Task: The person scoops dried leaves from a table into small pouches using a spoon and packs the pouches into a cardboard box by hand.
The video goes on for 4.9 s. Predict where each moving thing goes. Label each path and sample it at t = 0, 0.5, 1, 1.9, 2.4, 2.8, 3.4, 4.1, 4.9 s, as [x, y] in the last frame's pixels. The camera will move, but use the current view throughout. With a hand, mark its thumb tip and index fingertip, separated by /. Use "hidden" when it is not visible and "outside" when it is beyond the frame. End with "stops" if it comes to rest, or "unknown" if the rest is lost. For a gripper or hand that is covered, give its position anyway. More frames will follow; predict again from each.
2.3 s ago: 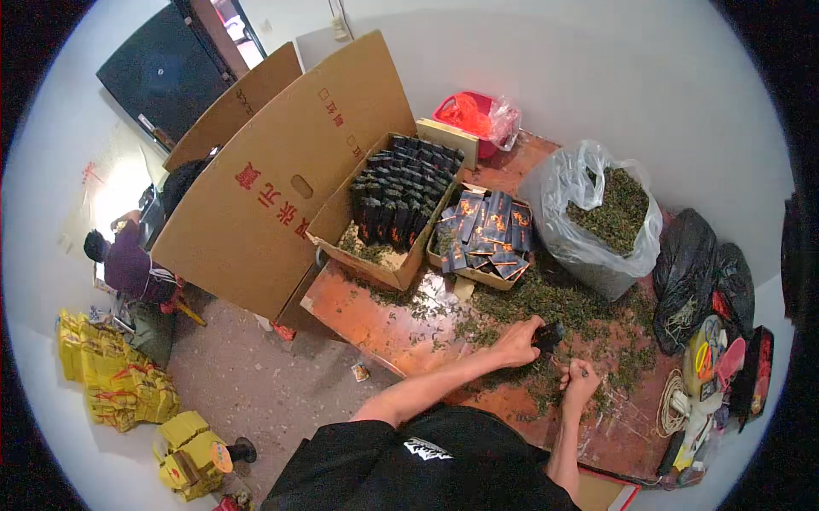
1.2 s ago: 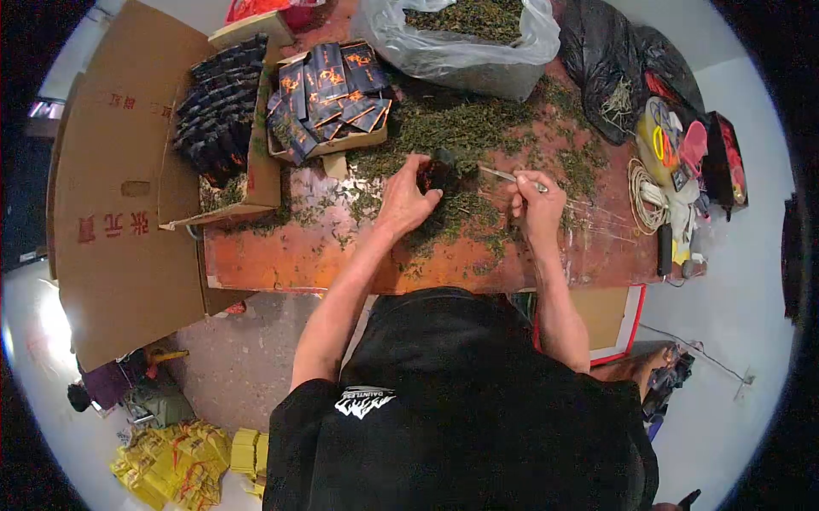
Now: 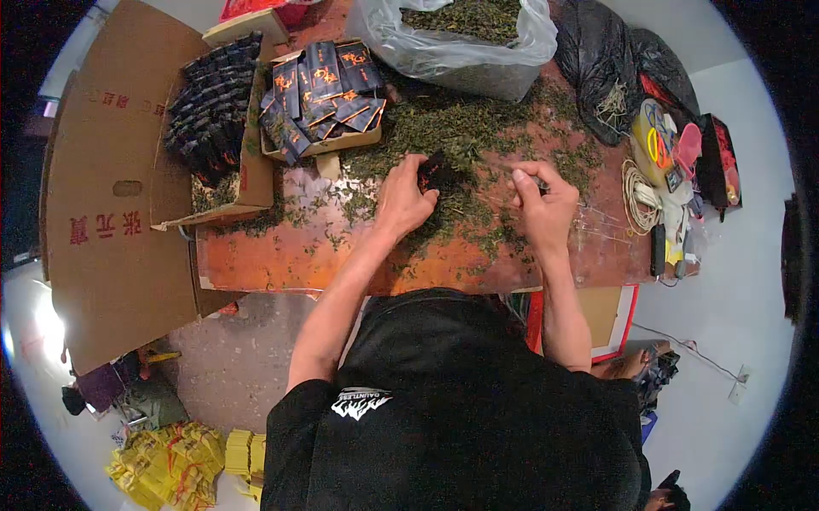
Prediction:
metal spoon: [499, 175] [489, 168] [482, 166] [485, 177] [471, 186] [483, 179] [467, 180] [492, 173] [497, 189]
small black pouch: [433, 170] [434, 173] [435, 174] [434, 176] [438, 180] [432, 181] [431, 183] [430, 175] [449, 170]
left hand: [433, 190]/[419, 160] [433, 193]/[422, 162] [431, 193]/[421, 163] [432, 191]/[424, 160] [434, 196]/[428, 164] [433, 198]/[426, 167] [418, 201]/[410, 174] [421, 186]/[411, 160] [443, 188]/[430, 157]
right hand: [517, 173]/[513, 166] [506, 176]/[505, 170] [502, 181]/[500, 175] [499, 189]/[499, 184] [489, 197]/[487, 193] [501, 199]/[500, 194] [504, 193]/[502, 188] [509, 176]/[508, 175] [512, 170]/[508, 171]

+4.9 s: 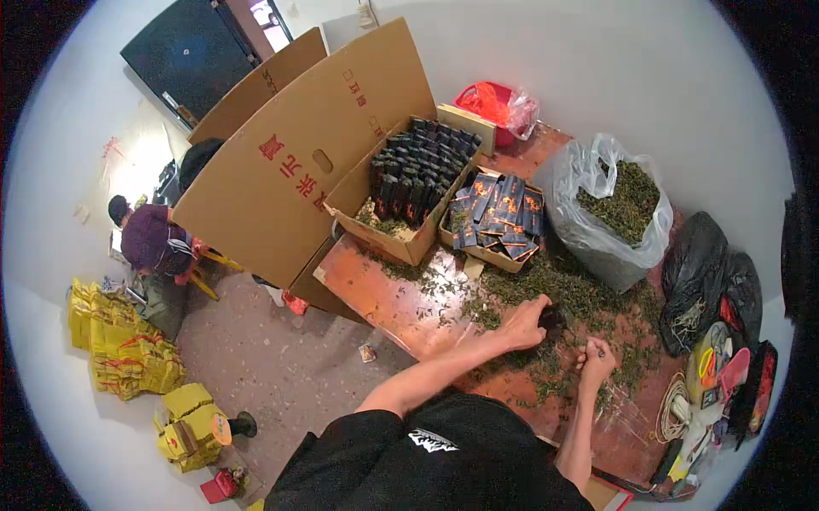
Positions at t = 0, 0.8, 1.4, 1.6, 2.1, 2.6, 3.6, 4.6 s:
metal spoon: [575, 349] [585, 324] [569, 324] [570, 321] [564, 323] [560, 329] [564, 336] [565, 351]
small black pouch: [552, 318] [535, 313] [532, 315] [531, 314] [529, 314] [528, 317] stops
left hand: [541, 328]/[544, 302] [531, 324]/[533, 299] [530, 327]/[532, 300] [528, 326]/[529, 299] [526, 327]/[528, 300] [524, 326]/[529, 301] [527, 327]/[532, 300] [522, 327]/[525, 301]
right hand: [591, 339]/[589, 339] [609, 336]/[606, 333] [579, 335]/[580, 330] [579, 337]/[580, 333] [574, 341]/[575, 337] [575, 347]/[575, 342] [580, 352]/[582, 351] [684, 362]/[733, 319]

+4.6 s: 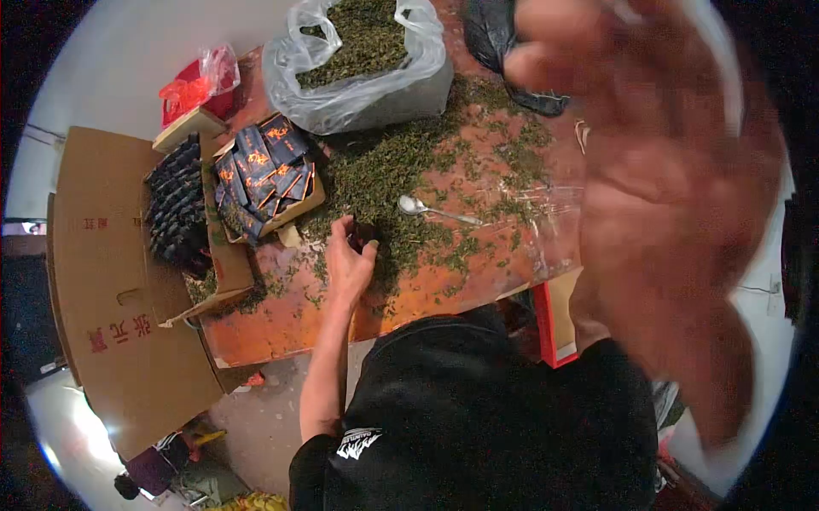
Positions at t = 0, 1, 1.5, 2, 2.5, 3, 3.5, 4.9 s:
small black pouch: [361, 235] [360, 232] [353, 237] [360, 223] stops
right hand: [563, 207]/[619, 40] [660, 193]/[697, 101] [497, 189]/[489, 175] unknown

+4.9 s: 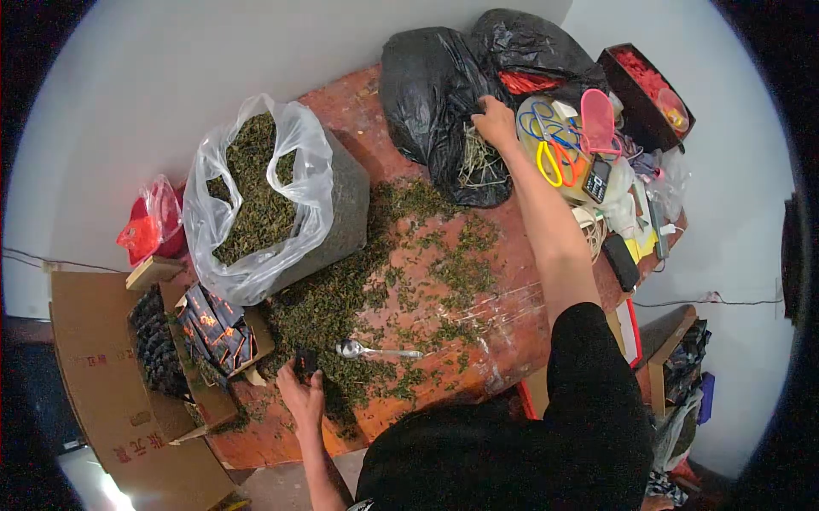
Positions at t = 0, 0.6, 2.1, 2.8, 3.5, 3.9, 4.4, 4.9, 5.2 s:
metal spoon: [377, 351] [377, 351] [377, 351] [377, 351] [371, 350] [370, 354] [302, 410] [286, 414] [304, 406]
small black pouch: [306, 364] [306, 365] [306, 363] [297, 384] [299, 399] [300, 396] [304, 394] [277, 406] [178, 432]
small black electronic device: [470, 102] [473, 102] [525, 224] [524, 238] stops
left hand: [315, 376]/[292, 362] [316, 375]/[293, 362] [314, 372]/[292, 359] [306, 387]/[283, 374] [309, 399]/[283, 384] [311, 399]/[286, 382] [311, 398]/[289, 382] [286, 412]/[260, 399] [191, 433]/[179, 432]
right hand: [476, 115]/[482, 98] [474, 118]/[488, 98] [546, 228]/[534, 231] [503, 289]/[507, 277] [400, 359]/[398, 353] [396, 359]/[395, 353] [333, 418]/[327, 418] [319, 425]/[310, 424] [334, 412]/[328, 409]

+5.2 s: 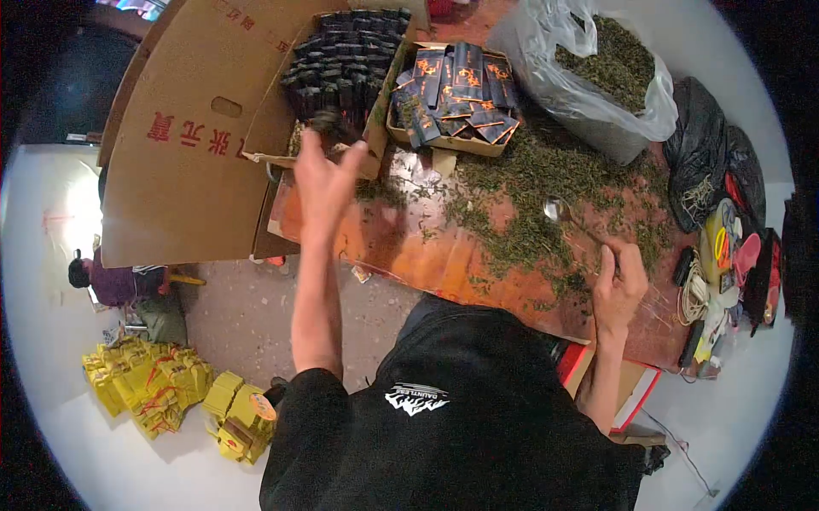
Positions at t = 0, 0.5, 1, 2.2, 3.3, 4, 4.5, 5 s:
metal spoon: [576, 224] [552, 227] [552, 227] [543, 226] [542, 240] [571, 252] [578, 274] [572, 245]
small black pouch: [333, 130] [335, 110] hidden hidden hidden hidden hidden hidden
small black pouch: hidden hidden hidden [328, 115] [340, 130] [516, 219] stops
left hand: [356, 145]/[331, 133] [356, 119]/[338, 117] [328, 127]/[315, 120] [340, 133]/[338, 109] [332, 149]/[342, 111] [512, 240]/[522, 218] [509, 238]/[512, 208] [508, 239]/[513, 189]
right hand: [610, 250]/[610, 243] [585, 246]/[583, 242] [584, 239]/[583, 237] [569, 237]/[571, 236] [572, 254]/[573, 252] [595, 265]/[596, 263] [595, 282]/[596, 282] [592, 257]/[594, 251]

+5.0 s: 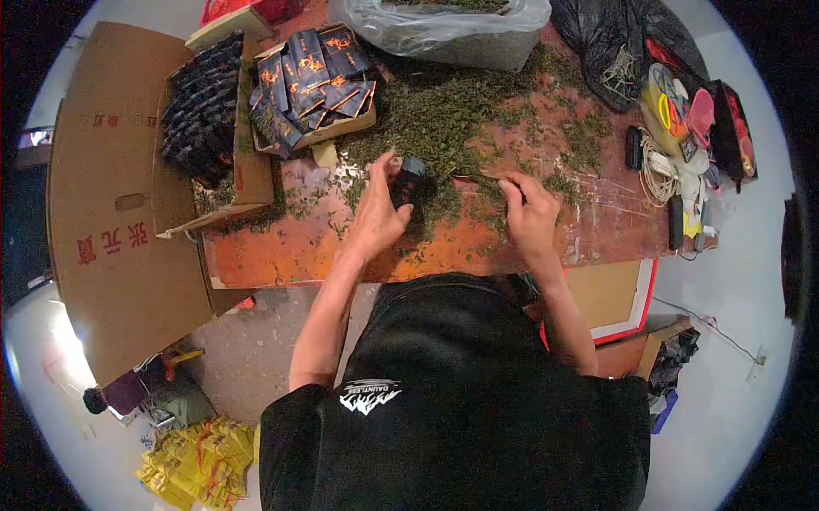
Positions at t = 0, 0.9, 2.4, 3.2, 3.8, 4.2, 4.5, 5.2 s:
metal spoon: [481, 179] [476, 156] [485, 154] [493, 154] [480, 147] [502, 147] [493, 198] [483, 362]
small black pouch: [407, 181] [396, 183] [422, 155] [429, 155] [432, 157] [433, 151] [416, 158] [419, 159]
left hand: [409, 202]/[390, 152] [403, 202]/[388, 170] [423, 176]/[411, 139] [429, 176]/[418, 139] [429, 174]/[419, 139] [429, 174]/[417, 139] [419, 177]/[403, 142] [427, 180]/[412, 145]
right hand: [507, 183]/[509, 175] [498, 166]/[497, 160] [514, 167]/[513, 161] [522, 169]/[522, 160] [516, 176]/[507, 160] [536, 167]/[536, 155] [541, 267]/[564, 230] [556, 469]/[608, 403]

